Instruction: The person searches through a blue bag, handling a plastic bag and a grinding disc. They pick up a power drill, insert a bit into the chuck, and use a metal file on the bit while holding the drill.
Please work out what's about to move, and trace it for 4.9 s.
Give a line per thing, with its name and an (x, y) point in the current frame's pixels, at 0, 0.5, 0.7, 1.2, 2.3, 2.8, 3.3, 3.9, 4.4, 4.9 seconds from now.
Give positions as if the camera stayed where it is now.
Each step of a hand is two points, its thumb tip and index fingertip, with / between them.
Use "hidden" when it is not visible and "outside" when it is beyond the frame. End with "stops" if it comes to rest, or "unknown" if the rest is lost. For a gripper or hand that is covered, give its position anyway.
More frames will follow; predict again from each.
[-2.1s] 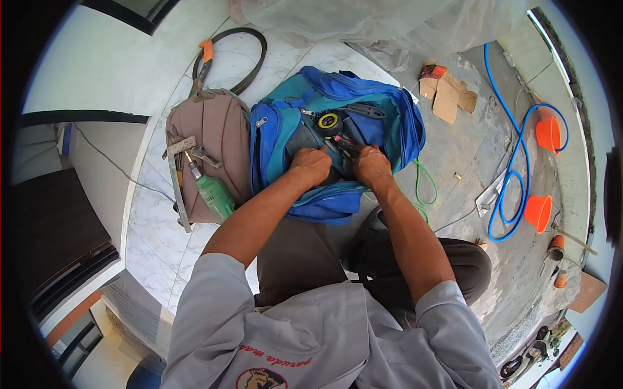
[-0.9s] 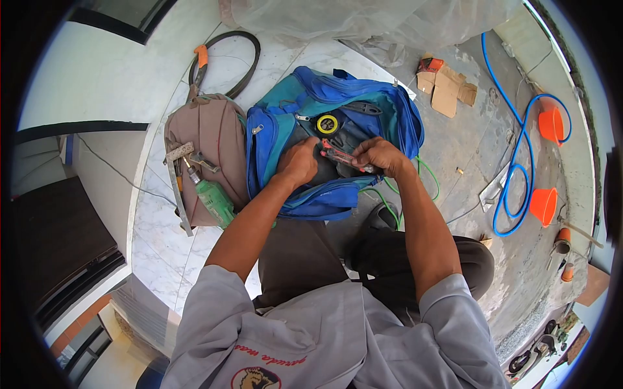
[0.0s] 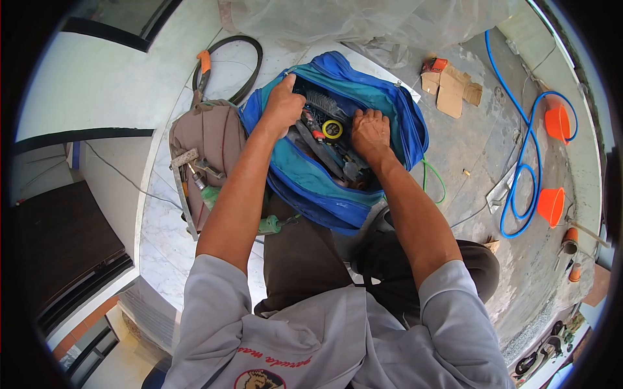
left hand: (301, 103)/(296, 82) (297, 103)/(291, 77) (310, 104)/(303, 78) (294, 100)/(290, 75) (329, 154)/(321, 160) (324, 155)/(314, 161) (329, 151)/(317, 158) (330, 153)/(324, 156) (358, 137)/(354, 139) (357, 136)/(338, 139)
right hand: (356, 121)/(360, 116) (365, 121)/(368, 101) (392, 102)/(393, 82) (386, 101)/(401, 90) (386, 134)/(385, 138) (398, 126)/(401, 127) (401, 126)/(401, 125) (363, 128)/(359, 118) (368, 122)/(366, 117) (375, 105)/(371, 102)

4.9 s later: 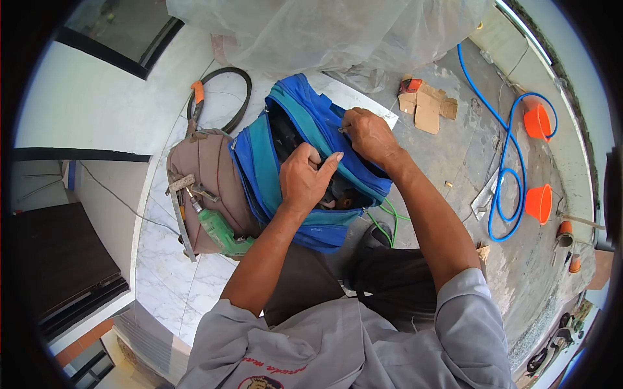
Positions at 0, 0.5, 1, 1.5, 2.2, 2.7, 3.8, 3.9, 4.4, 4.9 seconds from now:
blue and teal backpack: (310, 160) (311, 165) (314, 168) (316, 171) (310, 172) (307, 172) (306, 171) (305, 170) (308, 170) (311, 166)
crumpled dark plastic bag: (354, 157) (354, 157) (354, 157) (354, 157) (354, 157) (344, 146) (343, 144) (342, 143) (349, 148) (349, 148)
left hand: (337, 157)/(321, 160) (350, 137)/(346, 131) (354, 129)/(344, 129) (326, 95)/(317, 93) (317, 197)/(315, 181) (316, 201)/(316, 189) (329, 196)/(324, 180) (328, 198)/(323, 181) (318, 205)/(323, 185) (334, 172)/(337, 166)
right hand: (353, 128)/(349, 126) (359, 139)/(356, 134) (355, 139)/(361, 141) (363, 143)/(365, 145) (394, 131)/(401, 130) (358, 147)/(364, 147) (352, 151)/(352, 148) (349, 151)/(349, 147) (363, 136)/(368, 135) (367, 142)/(372, 138)

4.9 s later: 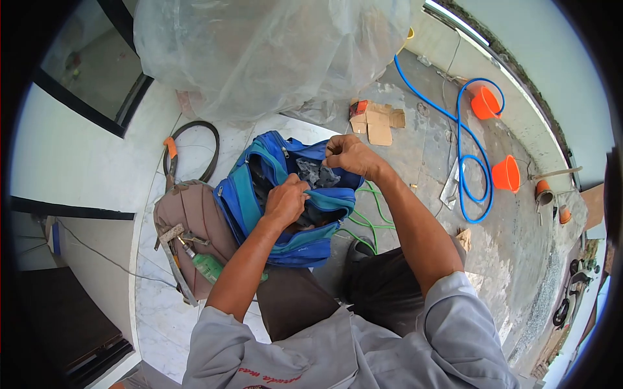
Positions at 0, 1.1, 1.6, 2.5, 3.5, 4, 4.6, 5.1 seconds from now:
green power drill: (207, 265) (216, 272) (220, 299) (247, 292) (239, 289) (212, 273) stops
metal file with blue-gray handle: hidden hidden hidden hidden (312, 178) (306, 181) (263, 248) (276, 195)
left hand: (306, 196)/(307, 191) (224, 264)/(205, 272) (218, 292)/(214, 280) (256, 291)/(241, 277) (250, 284)/(227, 276) (218, 263)/(198, 264) (273, 256)/(275, 264) (279, 195)/(284, 203)
right hand: (328, 164)/(331, 160) (372, 175)/(376, 181) (361, 225)/(353, 222) (312, 202)/(315, 197) (309, 184)/(314, 175) (309, 174)/(312, 176) (290, 190)/(290, 191) (303, 218)/(290, 214)

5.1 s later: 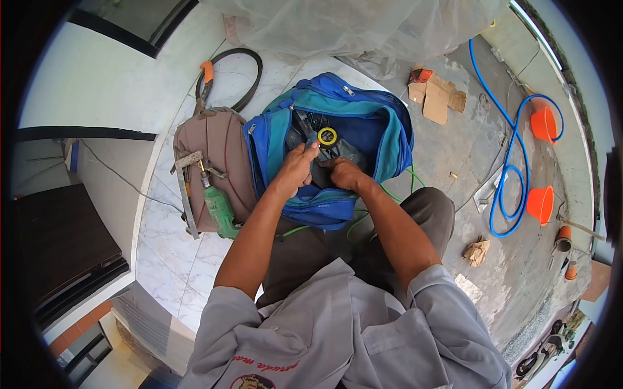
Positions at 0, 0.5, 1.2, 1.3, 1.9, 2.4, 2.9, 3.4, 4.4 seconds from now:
metal file with blue-gray handle: (311, 142) (302, 155) (302, 159) (302, 158) (300, 158) (300, 158) (300, 158) (304, 158) (305, 167)
left hand: (315, 143)/(317, 153) (308, 157)/(302, 162) (308, 162)/(299, 163) (308, 161)/(301, 163) (307, 159)/(301, 163) (305, 160)/(303, 164) (307, 161)/(306, 167) (311, 161)/(309, 164) (318, 178)/(316, 161)
right hand: (334, 174)/(321, 165) (355, 155)/(355, 150) (363, 149)/(364, 148) (359, 146)/(360, 143) (364, 144)/(370, 147) (363, 144)/(368, 143) (351, 167)/(351, 163) (353, 169)/(357, 161) (356, 142)/(358, 142)

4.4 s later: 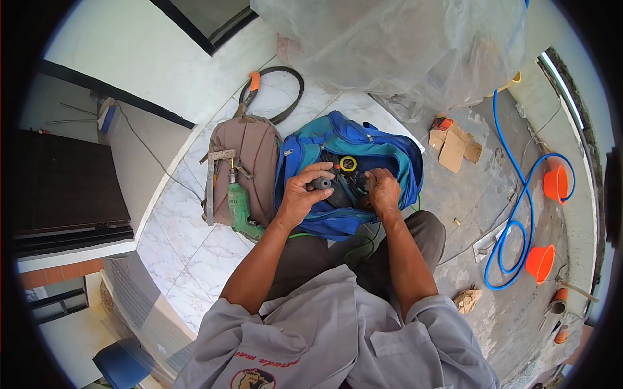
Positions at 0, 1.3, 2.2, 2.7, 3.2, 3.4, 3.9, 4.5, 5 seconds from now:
metal file with blue-gray handle: (322, 183) (339, 242) (414, 230) (492, 231) (467, 222) (451, 217) (464, 207) (279, 226) (312, 210)
left hand: (331, 194)/(332, 180) (327, 256)/(326, 235) (389, 260)/(387, 246) (440, 227)/(441, 200) (275, 229)/(273, 220) (274, 234)/(274, 227) (288, 247)/(284, 235) (301, 238)/(307, 237) (246, 192)/(224, 188)
right hand: (370, 173)/(372, 173) (380, 227)/(379, 227) (429, 220)/(424, 237) (505, 226)/(501, 233) (473, 221)/(473, 224) (454, 216)/(455, 218) (475, 203)/(471, 208) (299, 262)/(308, 243) (321, 250)/(325, 250)

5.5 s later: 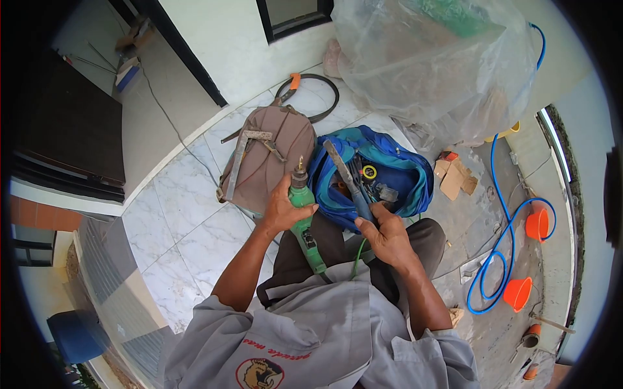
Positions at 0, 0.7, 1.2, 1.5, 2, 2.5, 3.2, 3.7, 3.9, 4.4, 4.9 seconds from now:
green power drill: (303, 212) (314, 240) (313, 239) (314, 238) (318, 234) (320, 232) (308, 243) stops
metal file with blue-gray handle: (350, 183) (332, 212) (341, 196) (325, 218) (373, 193) (382, 205) stops
small metal chuck key: hidden hidden hidden hidden hidden (354, 204) (312, 212) (308, 221) (308, 221) (303, 213) (304, 209)
left hand: (314, 205)/(302, 179) (319, 215)/(310, 210) (320, 215)/(310, 210) (322, 214)/(311, 207) (323, 208)/(318, 202) (328, 208)/(326, 200) (297, 219)/(299, 207) (295, 224)/(296, 215) (297, 227)/(296, 215) (296, 220)/(296, 210) (295, 213)/(298, 205)
right hand: (357, 221)/(366, 218) (349, 248)/(360, 235) (352, 241)/(366, 238) (347, 250)/(360, 246) (380, 208)/(382, 217) (363, 203)/(359, 193) (308, 199)/(312, 199) (304, 205)/(308, 207) (303, 206)/(309, 208) (304, 203)/(308, 220) (307, 201)/(309, 216)

